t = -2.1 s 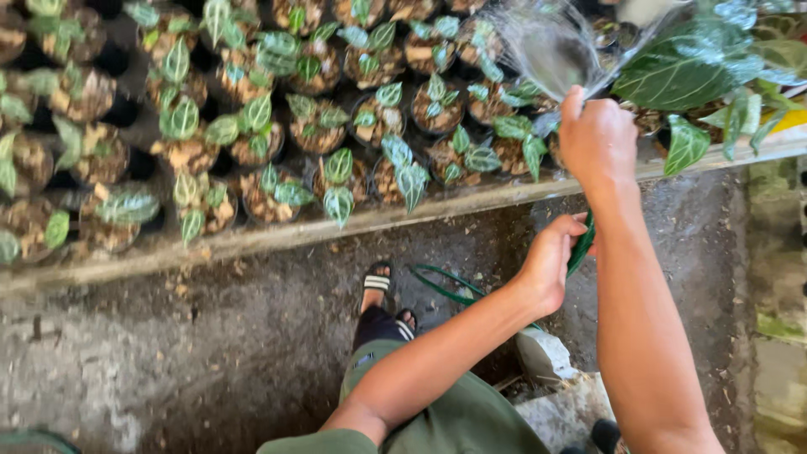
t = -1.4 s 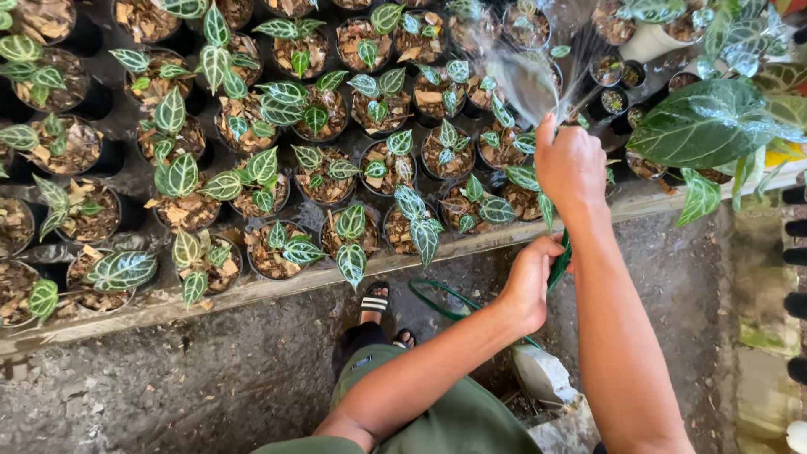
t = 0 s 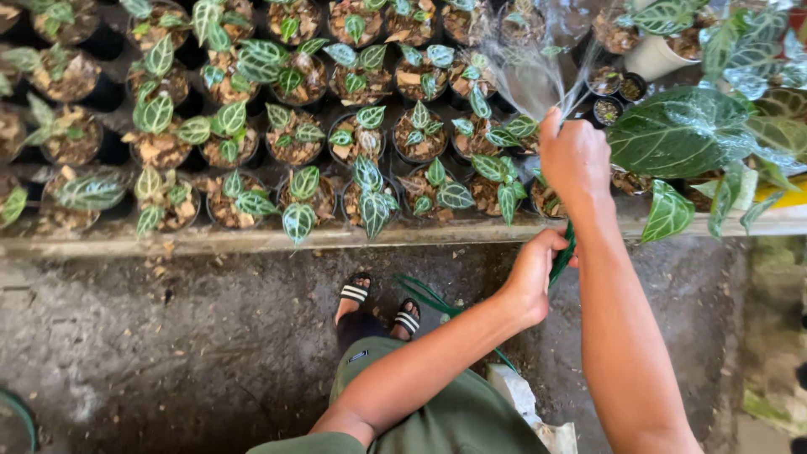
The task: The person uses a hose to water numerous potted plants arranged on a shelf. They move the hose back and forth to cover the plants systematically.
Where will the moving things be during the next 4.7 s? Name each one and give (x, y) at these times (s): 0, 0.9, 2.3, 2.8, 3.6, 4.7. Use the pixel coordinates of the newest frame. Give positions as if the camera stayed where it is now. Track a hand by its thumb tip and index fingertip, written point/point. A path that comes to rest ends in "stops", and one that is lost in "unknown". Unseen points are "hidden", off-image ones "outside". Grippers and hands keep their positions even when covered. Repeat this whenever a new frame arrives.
green garden hose: (564, 253) (585, 252) (579, 249) (593, 222) (564, 193) (550, 185)
left hand: (565, 241)/(580, 239) (573, 219)/(600, 233) (569, 226)/(589, 241) (585, 203)/(602, 219) (557, 168)/(574, 180) (543, 157)/(559, 171)
right hand: (554, 109)/(560, 146) (577, 103)/(577, 137) (561, 111)/(568, 145) (591, 73)/(596, 104) (564, 41)/(571, 76) (549, 27)/(557, 66)

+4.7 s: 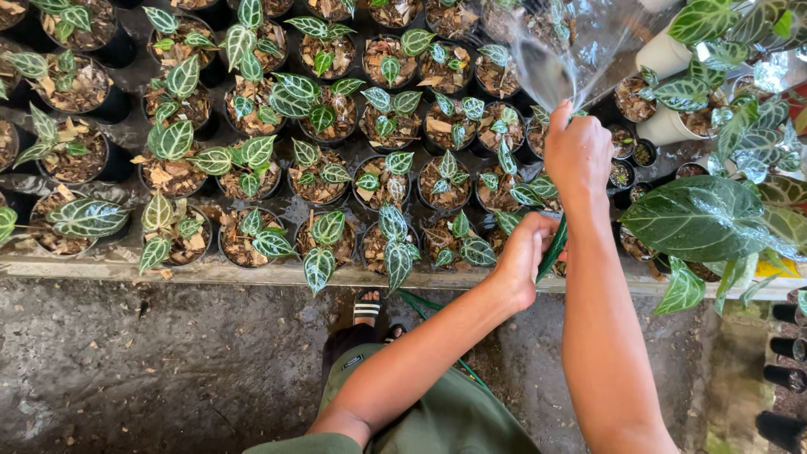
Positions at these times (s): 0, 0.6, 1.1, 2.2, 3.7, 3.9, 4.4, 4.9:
green garden hose: (555, 247) (549, 246) (569, 252) (579, 268) (570, 236) (566, 237) (568, 236) (575, 236)
left hand: (551, 222)/(564, 235) (545, 221)/(555, 237) (564, 229)/(580, 246) (576, 242)/(591, 254) (565, 209)/(574, 220) (563, 207)/(574, 220) (568, 207)/(580, 221) (571, 211)/(584, 225)
right hand: (564, 103)/(566, 136) (554, 102)/(557, 136) (582, 112)/(583, 146) (592, 130)/(592, 161) (592, 78)/(587, 118) (587, 80)/(584, 117) (592, 77)/(587, 114) (599, 84)/(596, 121)

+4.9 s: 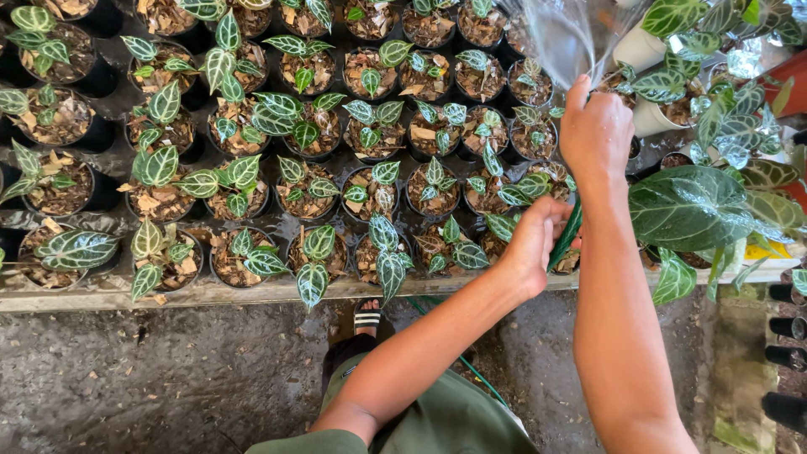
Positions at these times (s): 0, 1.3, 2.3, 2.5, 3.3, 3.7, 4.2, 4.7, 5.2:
green garden hose: (570, 230) (578, 237) (561, 215) (557, 213) (554, 209) stops
left hand: (563, 205)/(578, 219) (572, 211)/(587, 226) (555, 182)/(574, 195) (552, 179)/(571, 193) (547, 174)/(566, 186) stops
right hand: (582, 78)/(582, 114) (592, 84)/(588, 118) (576, 52)/(575, 88) (571, 51)/(571, 87) (570, 44)/(571, 81) stops

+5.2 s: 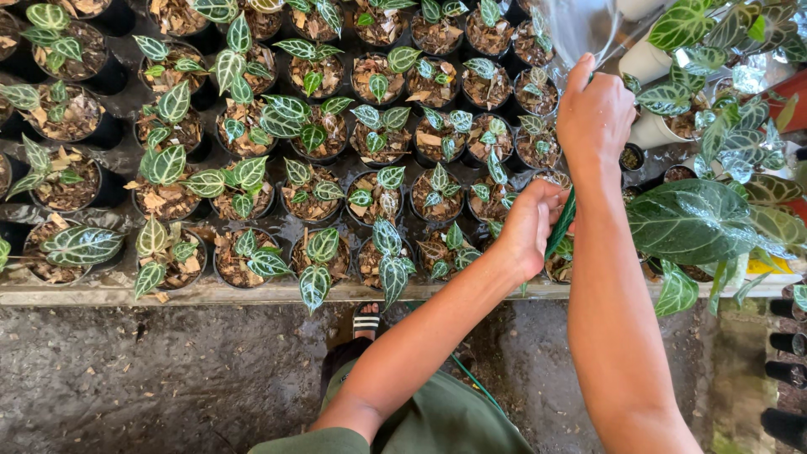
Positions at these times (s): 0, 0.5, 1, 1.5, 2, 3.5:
green garden hose: (564, 222) (563, 228) (568, 228) (572, 225) (575, 226) (597, 252)
left hand: (556, 187)/(577, 199) (557, 193)/(570, 207) (562, 199)/(573, 211) (565, 195)/(580, 210) (569, 196)/(582, 212) (597, 222)/(605, 239)
right hand: (587, 56)/(580, 96) (583, 66)/(578, 103) (590, 74)/(584, 109) (599, 65)/(589, 102) (605, 66)/(594, 107) (629, 102)/(620, 133)

